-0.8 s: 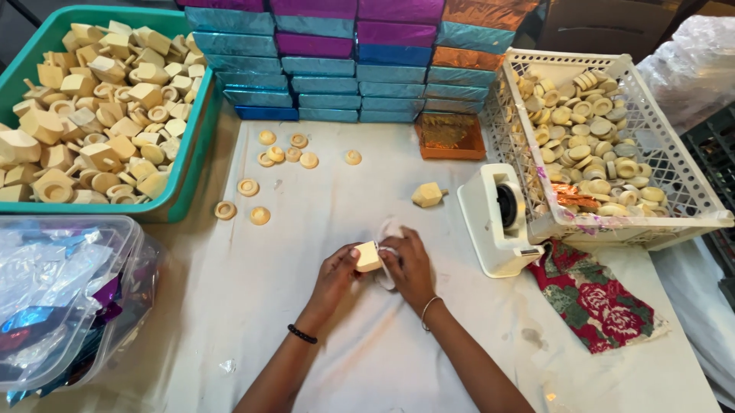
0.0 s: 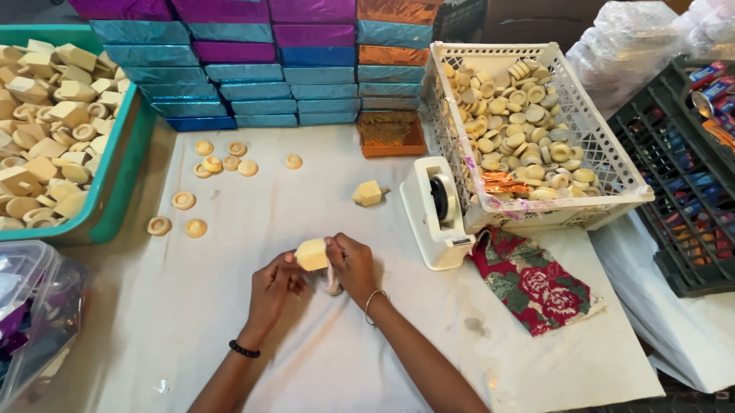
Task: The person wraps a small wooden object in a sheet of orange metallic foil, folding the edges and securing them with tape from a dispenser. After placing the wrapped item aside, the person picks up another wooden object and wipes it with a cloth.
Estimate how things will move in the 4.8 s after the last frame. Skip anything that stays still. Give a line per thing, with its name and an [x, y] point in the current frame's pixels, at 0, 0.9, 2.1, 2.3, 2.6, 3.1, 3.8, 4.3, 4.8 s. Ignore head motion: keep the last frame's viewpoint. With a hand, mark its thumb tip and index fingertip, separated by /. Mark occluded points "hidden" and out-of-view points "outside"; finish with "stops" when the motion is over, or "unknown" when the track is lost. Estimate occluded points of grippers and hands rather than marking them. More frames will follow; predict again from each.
faceted wooden spinning top: [312, 255] [322, 255] [320, 259] [319, 255] [287, 252] [324, 272] [324, 268] [314, 263] [328, 270]
small white cloth: [333, 279] [335, 280] [338, 282] [337, 280] [340, 260] [325, 254] [337, 267] [318, 251] [322, 263]
left hand: [290, 260]/[302, 255] [295, 258]/[312, 259] [322, 276]/[310, 243] [320, 271]/[312, 245] [289, 257]/[289, 242] [328, 281]/[329, 256] [307, 263]/[316, 272] [296, 259]/[311, 261] [319, 273]/[323, 266]
right hand: [327, 240]/[334, 254] [340, 236]/[348, 252] [338, 240]/[345, 256] [339, 238]/[345, 255] [353, 235]/[348, 244] [343, 241]/[331, 248] [338, 241]/[342, 246] [328, 248]/[325, 244] [340, 245]/[327, 253]

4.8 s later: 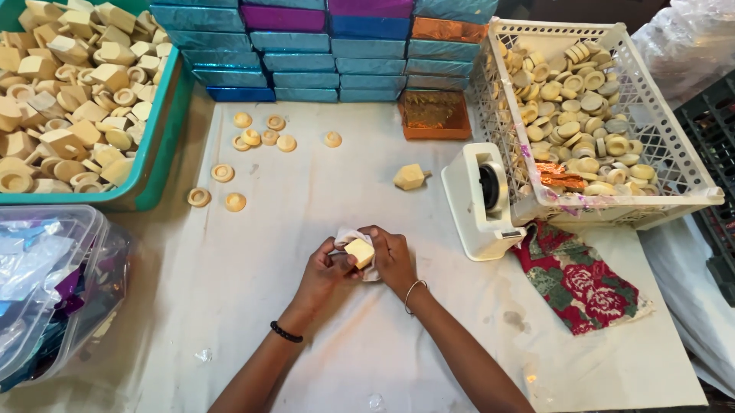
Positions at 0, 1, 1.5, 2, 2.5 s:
faceted wooden spinning top: [359, 252] [373, 263] [380, 269] [365, 272] [334, 221]
small white cloth: [354, 245] [348, 239] [376, 251] [352, 248] [404, 166]
left hand: [351, 255]/[355, 248] [356, 265]/[361, 270] [364, 275]/[364, 267] [352, 267]/[358, 259] [325, 243]/[324, 230]
right hand: [374, 229]/[359, 235] [353, 251]/[350, 240] [387, 233]/[384, 244] [361, 252]/[361, 250] [388, 183]/[408, 153]

